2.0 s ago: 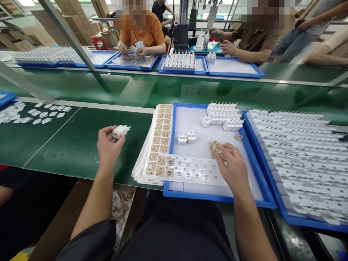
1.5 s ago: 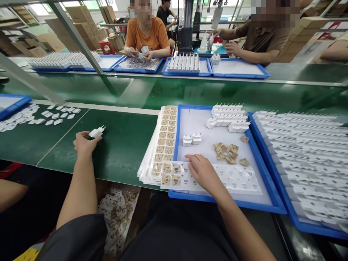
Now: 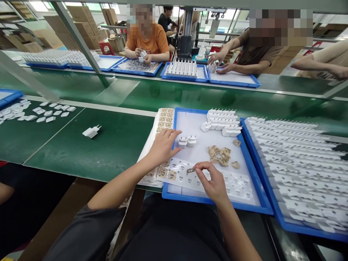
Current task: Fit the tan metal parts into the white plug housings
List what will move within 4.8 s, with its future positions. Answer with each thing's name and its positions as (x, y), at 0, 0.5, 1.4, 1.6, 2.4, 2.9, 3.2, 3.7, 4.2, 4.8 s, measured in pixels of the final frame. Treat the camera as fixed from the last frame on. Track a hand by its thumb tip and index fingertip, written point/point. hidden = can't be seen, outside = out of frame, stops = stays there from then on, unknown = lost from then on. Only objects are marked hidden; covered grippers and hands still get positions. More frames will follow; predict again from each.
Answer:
white plug housing: (183, 142) (187, 160) (188, 170) (189, 170) (189, 170) (189, 170) (188, 170) (186, 168) (186, 168) (188, 171)
tan square part: (191, 170) (193, 177) (194, 174) (192, 172) (192, 172) (190, 171) (189, 171) (188, 169) (187, 171) (191, 175)
left hand: (179, 148)/(182, 136) (188, 165)/(183, 152) (187, 177)/(186, 163) (188, 178)/(188, 164) (188, 178)/(188, 164) (188, 177)/(187, 164) (187, 176)/(187, 164) (185, 175)/(184, 164) (186, 176)/(183, 167) (188, 178)/(188, 174)
right hand: (198, 168)/(197, 170) (197, 175)/(196, 175) (199, 170)/(199, 170) (198, 167)/(198, 167) (197, 167)/(198, 167) (194, 168)/(196, 167) (192, 167)/(195, 166) (188, 168)/(192, 158) (191, 167)/(186, 160) (193, 168)/(189, 166)

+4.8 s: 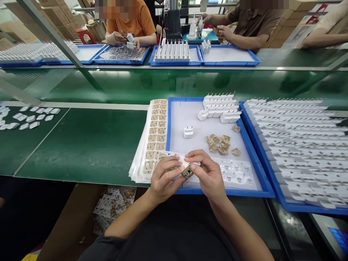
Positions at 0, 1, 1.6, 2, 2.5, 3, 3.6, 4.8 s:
white plug housing: (185, 167) (185, 169) (132, 135) (83, 130) stops
white plug housing: (188, 132) (188, 132) (188, 132) (188, 132) (188, 132) (188, 132) (188, 132) (189, 164)
clear backing sheet with tan parts: (208, 170) (208, 170) (208, 170) (203, 170) (199, 168) (206, 170) (203, 165) (207, 165)
tan square part: (188, 172) (188, 174) (217, 143) hidden hidden hidden hidden hidden
tan square part: hidden hidden (171, 170) (171, 170) (171, 170) (181, 171) (188, 165) (191, 182)
left hand: (186, 174)/(185, 170) (185, 177)/(185, 171) (135, 138)/(126, 129) (102, 121)/(96, 120) (157, 151)/(156, 136) (175, 161)/(175, 149) (168, 156)/(167, 147) (189, 175)/(192, 154)
right hand: (190, 163)/(186, 161) (193, 166)/(189, 164) (217, 145)/(215, 139) (186, 160)/(180, 152) (190, 156)/(184, 154) (188, 162)/(181, 158) (196, 164)/(194, 165) (197, 177)/(196, 179)

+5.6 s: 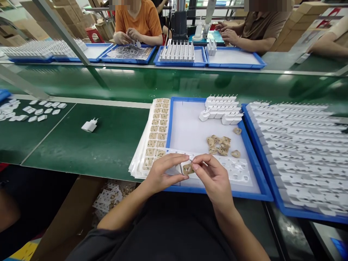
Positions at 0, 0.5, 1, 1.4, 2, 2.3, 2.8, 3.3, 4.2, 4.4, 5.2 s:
tan square part: (188, 169) (187, 169) (184, 170) (182, 170) (183, 167) (184, 172) (186, 175) (186, 175) (184, 174) (183, 170) (182, 174)
left hand: (189, 177)/(190, 158) (189, 178)/(192, 159) (189, 177)/(191, 159) (188, 178)/(188, 159) (187, 172)/(182, 159) (188, 172)/(185, 163) (187, 175)/(188, 168) (187, 177)/(188, 171) (187, 177)/(186, 165) (185, 174)/(183, 162) (185, 175)/(185, 164)
right hand: (194, 163)/(193, 164) (193, 164)/(192, 165) (189, 164)/(190, 164) (188, 163)/(194, 155) (180, 170)/(181, 156) (187, 164)/(185, 164) (189, 165)/(186, 165) (191, 167)/(188, 166) (192, 172)/(187, 172) (192, 169)/(189, 168) (188, 168)/(183, 164)

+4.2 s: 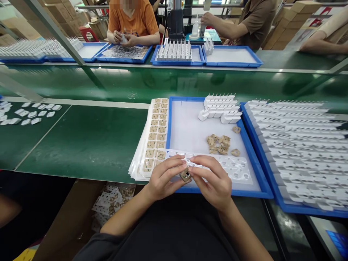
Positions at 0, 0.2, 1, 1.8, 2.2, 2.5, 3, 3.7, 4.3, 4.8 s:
white plug housing: (185, 170) (183, 168) (183, 171) (185, 171) (184, 171) (185, 172) (186, 172) (186, 173) (187, 175) (188, 177)
left hand: (188, 178)/(188, 166) (186, 175)/(184, 163) (186, 177)/(186, 166) (188, 177)/(187, 167) (187, 177)/(186, 167) (190, 179)/(188, 167) (187, 178)/(189, 169) (186, 179)/(189, 172) (189, 183)/(188, 174) (194, 187)/(191, 171)
right hand: (193, 173)/(189, 174) (194, 170)/(191, 169) (189, 169)/(184, 166) (191, 167)/(188, 168) (192, 169)/(189, 170) (194, 171)/(190, 171) (190, 167)/(189, 168) (190, 168)/(190, 170) (193, 168)/(190, 166) (197, 176)/(191, 175)

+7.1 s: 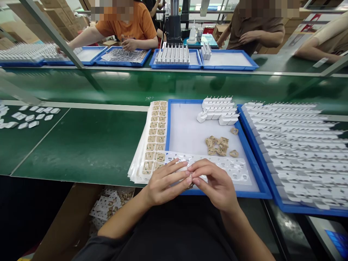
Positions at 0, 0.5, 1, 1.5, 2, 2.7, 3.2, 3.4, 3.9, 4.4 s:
white plug housing: (188, 178) (188, 179) (190, 180) (190, 179) (189, 179) (189, 178) (195, 160) (192, 135) (181, 127) (181, 124)
tan square part: (190, 185) (189, 184) (191, 183) (191, 184) (190, 183) (190, 182) (197, 163) (192, 136) (177, 130) (177, 129)
left hand: (188, 184)/(191, 182) (190, 186)/(190, 176) (195, 190)/(193, 172) (191, 185)/(193, 175) (192, 186)/(191, 176) (191, 184)/(192, 175) (198, 168)/(201, 153) (197, 150)/(194, 126) (182, 116)/(181, 118) (185, 118)/(187, 113)
right hand: (194, 178)/(191, 178) (195, 174)/(192, 175) (200, 181)/(195, 180) (193, 174)/(192, 174) (193, 173)/(191, 173) (193, 173)/(192, 173) (200, 151)/(201, 153) (196, 146)/(193, 124) (188, 132)/(178, 117) (188, 131)/(184, 114)

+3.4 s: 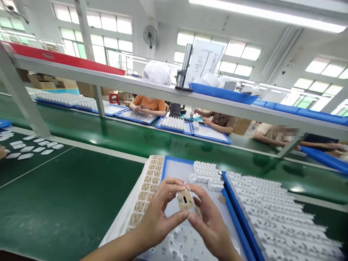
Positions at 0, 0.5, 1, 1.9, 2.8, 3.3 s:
white plug housing: (185, 199) (178, 191) (176, 187) (177, 187) (181, 187) (177, 187)
tan square part: (185, 200) (175, 193) (174, 191) (172, 189) (182, 191) (181, 190)
left hand: (188, 214)/(187, 192) (180, 183)/(178, 183) (180, 183)/(182, 178) (178, 175)/(182, 175) (189, 202)/(192, 178) (189, 204)/(183, 185)
right hand: (187, 210)/(186, 189) (181, 195)/(177, 183) (180, 194)/(180, 180) (180, 189)/(180, 177) (189, 190)/(187, 189) (187, 196)/(184, 196)

